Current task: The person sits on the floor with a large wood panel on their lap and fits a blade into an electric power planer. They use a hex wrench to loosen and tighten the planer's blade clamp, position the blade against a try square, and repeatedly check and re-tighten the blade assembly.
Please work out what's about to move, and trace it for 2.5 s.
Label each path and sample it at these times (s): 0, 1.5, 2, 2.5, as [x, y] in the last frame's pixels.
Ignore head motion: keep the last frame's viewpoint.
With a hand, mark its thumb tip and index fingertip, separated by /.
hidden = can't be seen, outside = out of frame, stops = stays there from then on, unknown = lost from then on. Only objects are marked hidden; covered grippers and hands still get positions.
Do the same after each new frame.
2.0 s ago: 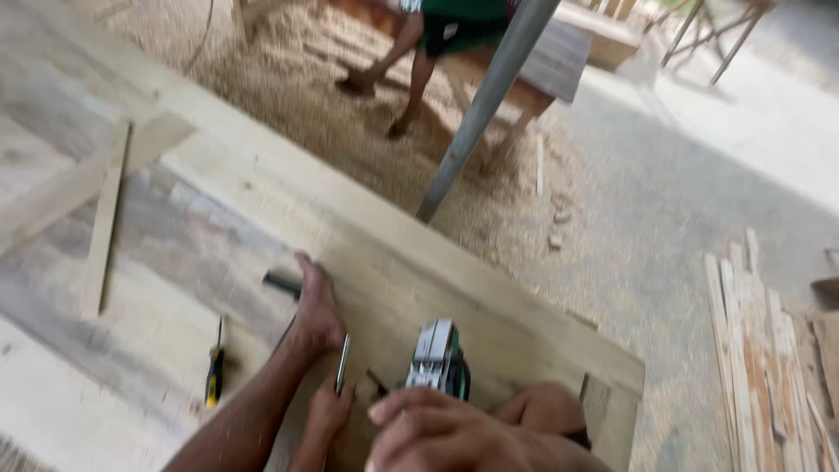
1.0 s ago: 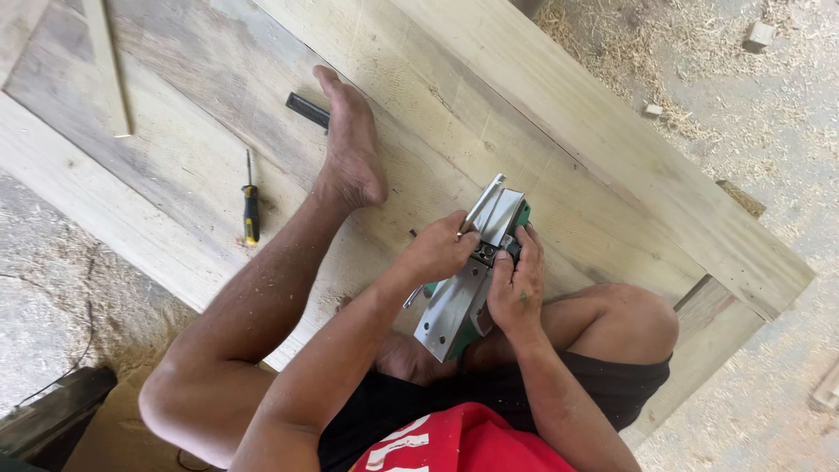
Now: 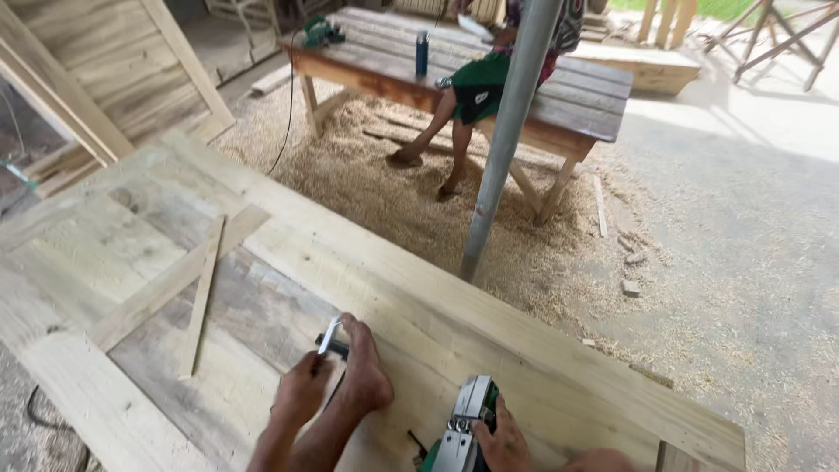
green and silver electric planer: [463, 435] [476, 427] [475, 420] [471, 429]
silver T-handle socket wrench: [324, 347] [320, 380] [329, 377] [328, 379]
left hand: [332, 359]/[326, 352] [334, 376]/[326, 377] [344, 383]/[330, 373] [343, 383]/[327, 370]
right hand: [471, 414]/[504, 385] [401, 398]/[402, 397] [488, 393]/[511, 378] [478, 403]/[492, 384]

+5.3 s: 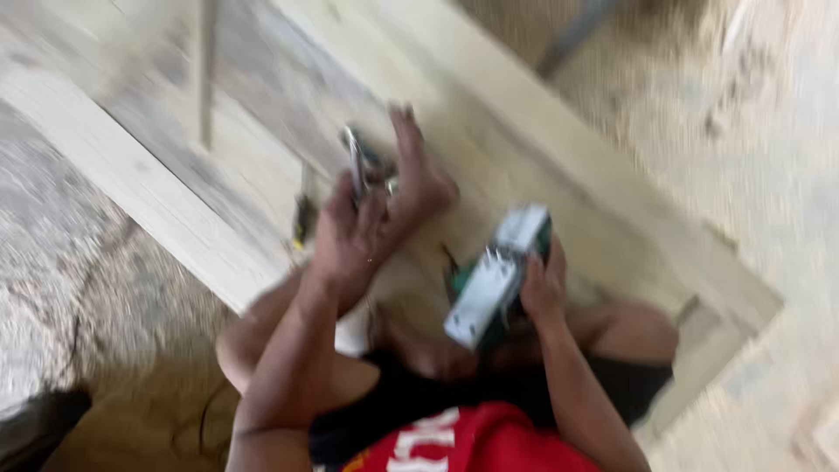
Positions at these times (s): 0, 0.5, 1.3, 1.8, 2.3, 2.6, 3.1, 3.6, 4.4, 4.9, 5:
silver T-handle socket wrench: [358, 177] [474, 246] [489, 238] [502, 241] [510, 240] [465, 230] [471, 244] [482, 230] [493, 235] [486, 232] [484, 244]
left hand: [362, 189]/[381, 182] [487, 249]/[483, 255] [501, 242]/[489, 241] [510, 251]/[509, 245] [517, 250]/[504, 248] [485, 232]/[474, 233] [487, 242]/[481, 246] [491, 233]/[478, 237] [506, 244]/[501, 241] [501, 240]/[494, 234] [500, 241]/[492, 238]
right hand: [532, 245]/[552, 225] [523, 272]/[543, 247] [523, 252]/[543, 227] [523, 251]/[542, 227] [520, 261]/[543, 225] [519, 255]/[542, 221] [522, 259]/[543, 231] [521, 259]/[544, 227] [519, 255]/[544, 219] [515, 254]/[538, 214] [516, 254]/[537, 215]

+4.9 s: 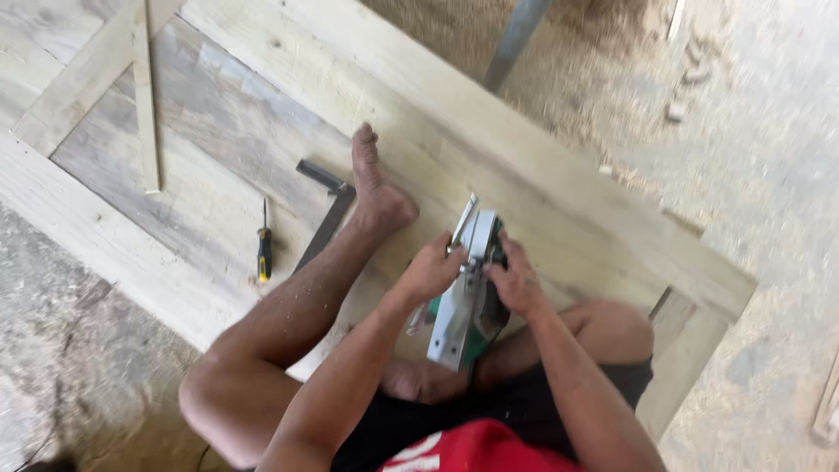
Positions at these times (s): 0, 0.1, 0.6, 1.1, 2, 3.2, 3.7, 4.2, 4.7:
green and silver electric planer: [467, 291] [468, 294] [471, 300] [477, 281] [478, 294] stops
silver T-handle socket wrench: [452, 243] [451, 255] [468, 252] [409, 272] [390, 294] stops
dark metal try square: [336, 214] [336, 214] [336, 214] [336, 214] [339, 201] [436, 266] [444, 265] [448, 263] [454, 262]
left hand: [467, 249]/[461, 244] [466, 249]/[459, 248] [477, 261]/[469, 255] [422, 273]/[415, 260] [381, 182]/[345, 132] [444, 274]/[443, 262] [448, 275]/[446, 262] [451, 273]/[450, 260] [455, 271]/[455, 257]
right hand: [482, 261]/[499, 219] [483, 261]/[499, 219] [487, 265]/[498, 221] [501, 252]/[516, 229] [505, 307]/[541, 279] [499, 325]/[489, 316] [500, 320]/[493, 308] stops

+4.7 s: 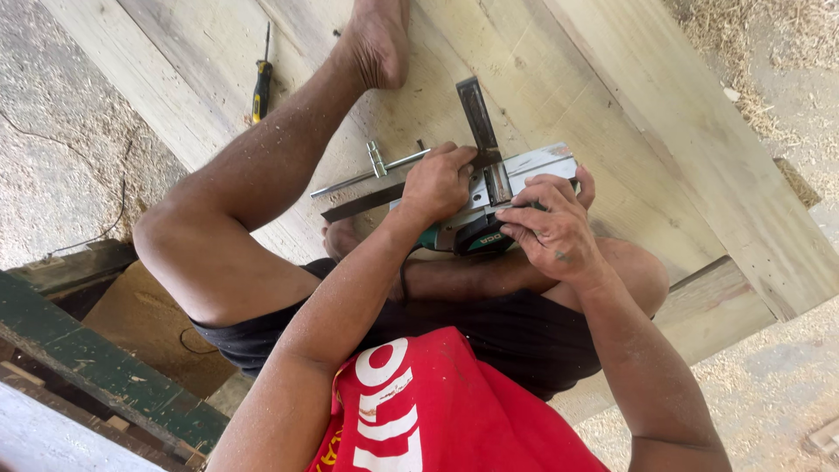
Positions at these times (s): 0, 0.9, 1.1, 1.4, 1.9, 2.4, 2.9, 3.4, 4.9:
green and silver electric planer: [488, 199] [490, 203] [491, 204] [490, 207] [491, 204] [489, 200] [491, 199] [479, 206] [456, 203]
dark metal try square: [477, 157] [476, 177] [485, 186] [487, 195] [484, 178] [478, 161] [473, 153] [437, 104] [449, 94]
left hand: [469, 167]/[476, 151] [465, 186]/[474, 168] [474, 201]/[481, 185] [473, 206]/[482, 189] [471, 184]/[479, 169] [470, 167]/[479, 154] [461, 157]/[470, 141] [446, 110]/[444, 84] [397, 243]/[394, 250]
right hand: [502, 231]/[500, 218] [506, 233]/[502, 220] [505, 231]/[501, 218] [505, 231]/[502, 220] [508, 230]/[505, 220] [505, 232]/[503, 221] [510, 233]/[511, 217] [486, 229]/[546, 210] [469, 215]/[508, 178]

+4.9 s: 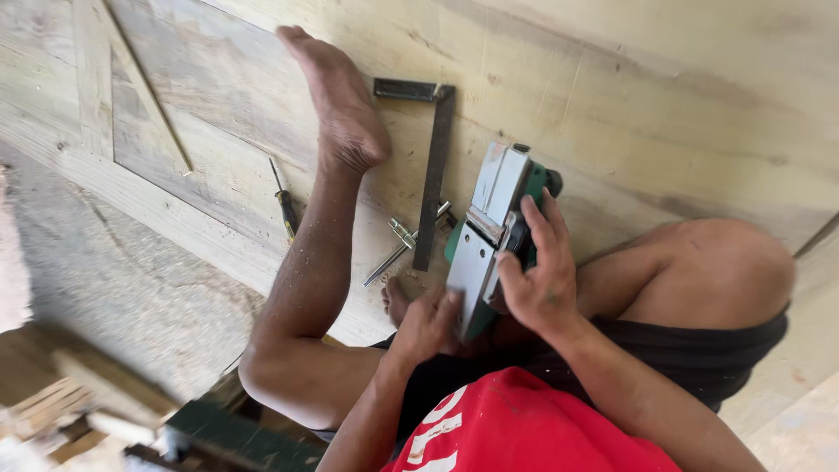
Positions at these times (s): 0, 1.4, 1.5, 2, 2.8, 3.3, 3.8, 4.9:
green and silver electric planer: [496, 239] [511, 262] [508, 263] [509, 258] [517, 245] [527, 250] [504, 256] [493, 239]
left hand: [457, 297]/[459, 301] [474, 231]/[465, 205] [469, 233]/[469, 212] [495, 224]/[494, 211] [507, 241]/[513, 226] [510, 236]/[516, 222] [490, 224]/[492, 220] [475, 209]/[461, 203]
right hand: [511, 252]/[535, 200] [559, 212]/[568, 191] [556, 209]/[565, 190] [547, 199]/[563, 171] [547, 205]/[555, 198] [542, 208]/[546, 197] [505, 215]/[528, 210] [501, 222]/[512, 216]

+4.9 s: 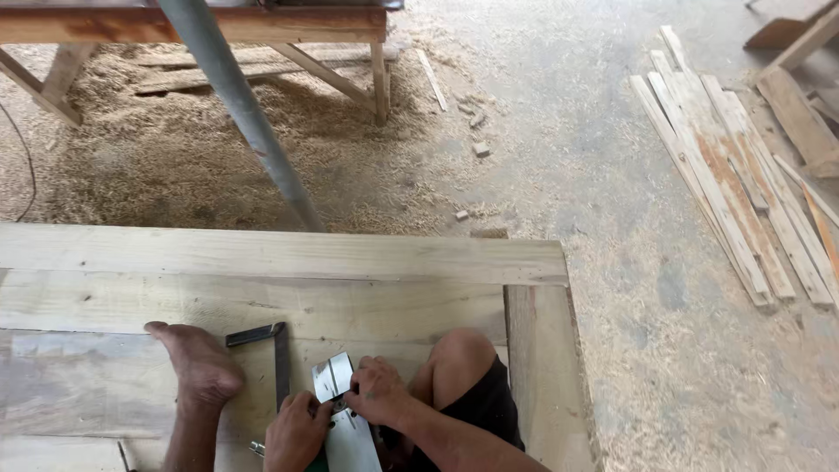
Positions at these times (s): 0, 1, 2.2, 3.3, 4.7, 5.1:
green and silver electric planer: [346, 420] [356, 429] [354, 428] [355, 415] [369, 441] [372, 425]
left hand: [326, 404]/[316, 406] [329, 401]/[327, 398] [324, 391]/[327, 383] [343, 392]/[339, 385] [350, 404]/[339, 407] [349, 398]/[343, 394]
right hand: [341, 395]/[350, 390] [353, 388]/[357, 381] [351, 387]/[358, 382] [347, 382]/[348, 373] [372, 398]/[380, 387] [373, 386]/[378, 379]

